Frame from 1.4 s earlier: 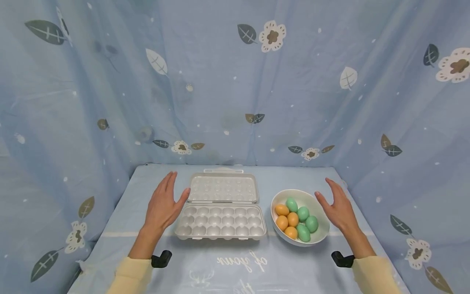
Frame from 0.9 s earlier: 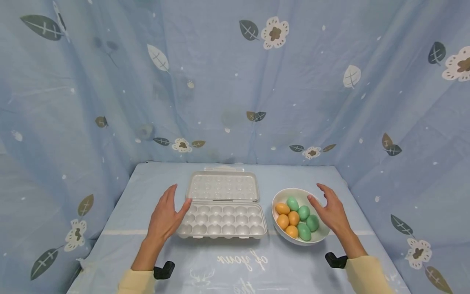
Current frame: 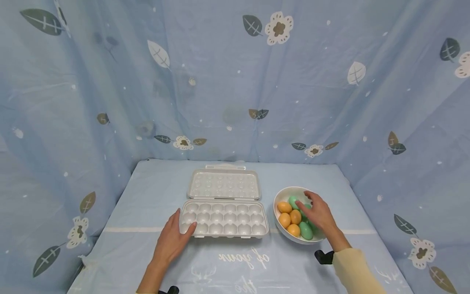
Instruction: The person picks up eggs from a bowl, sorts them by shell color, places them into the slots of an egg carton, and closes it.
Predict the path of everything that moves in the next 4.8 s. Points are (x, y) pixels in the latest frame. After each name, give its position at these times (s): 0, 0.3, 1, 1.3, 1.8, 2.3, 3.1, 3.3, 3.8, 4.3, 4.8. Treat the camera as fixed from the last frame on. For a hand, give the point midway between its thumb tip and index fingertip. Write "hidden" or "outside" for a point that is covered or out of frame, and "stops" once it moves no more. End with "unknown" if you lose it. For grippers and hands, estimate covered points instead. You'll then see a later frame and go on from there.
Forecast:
green egg: (294, 202) (294, 202) (293, 201) (293, 202) (294, 194) (277, 182) (228, 186) (216, 189) (194, 200) (191, 207) (191, 207)
left hand: (184, 216) (185, 221) (186, 228) stops
right hand: (299, 197) (295, 197) (290, 200) (290, 201) (291, 191) (273, 181) (224, 186) (212, 188) (190, 199) (187, 206) (187, 205)

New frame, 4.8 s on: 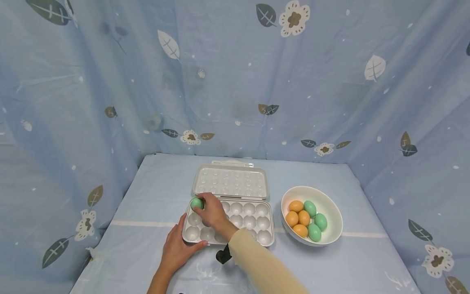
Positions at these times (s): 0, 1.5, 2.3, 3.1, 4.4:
right hand: (193, 202) (259, 178) (301, 186) (307, 201) (307, 198)

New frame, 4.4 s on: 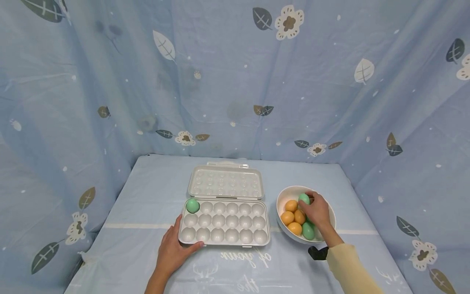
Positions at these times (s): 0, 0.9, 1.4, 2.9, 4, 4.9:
green egg: (304, 199) (280, 183) (255, 182) (210, 202) (206, 206) (206, 206)
right hand: (302, 198) (277, 183) (252, 181) (204, 202) (206, 199) (236, 183)

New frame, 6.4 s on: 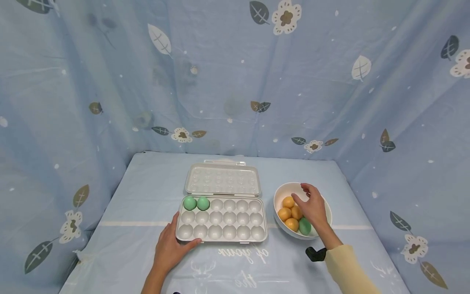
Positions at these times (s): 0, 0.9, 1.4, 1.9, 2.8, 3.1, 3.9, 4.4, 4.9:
green egg: (309, 213) (308, 212) (305, 212) (307, 207) (285, 190) (274, 190) (242, 192) (225, 199) (217, 203)
right hand: (296, 191) (304, 207) (302, 212) (302, 206) (282, 189) (270, 188) (238, 192) (220, 198) (213, 202)

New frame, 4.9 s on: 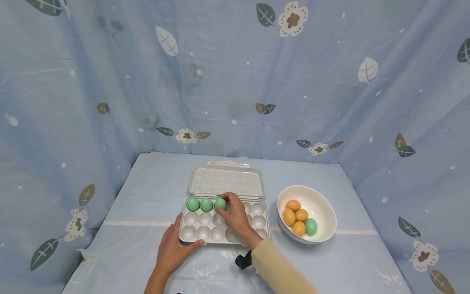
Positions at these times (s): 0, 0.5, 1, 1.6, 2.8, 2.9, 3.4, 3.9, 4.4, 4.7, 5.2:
green egg: (311, 226) (311, 226) (311, 226) (311, 226) (311, 226) (311, 226) (311, 226) (312, 222) (313, 218) (314, 215) (307, 201)
right hand: (216, 203) (215, 205) (222, 198) (243, 189) (293, 198) (298, 201) (310, 212) (309, 220) (310, 221) (311, 218) (304, 201)

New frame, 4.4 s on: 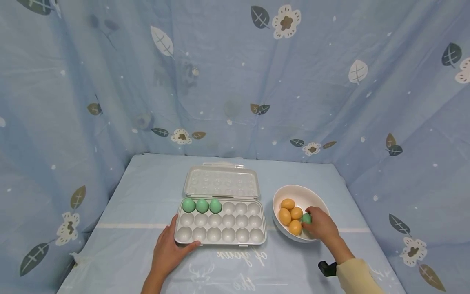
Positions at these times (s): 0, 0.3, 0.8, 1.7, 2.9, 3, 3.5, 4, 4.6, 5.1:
green egg: (307, 219) (308, 216) (302, 202) (259, 192) (228, 206) stops
right hand: (304, 220) (306, 218) (298, 201) (256, 190) (226, 205) (226, 205) (233, 197) (253, 187) (279, 188) (290, 196)

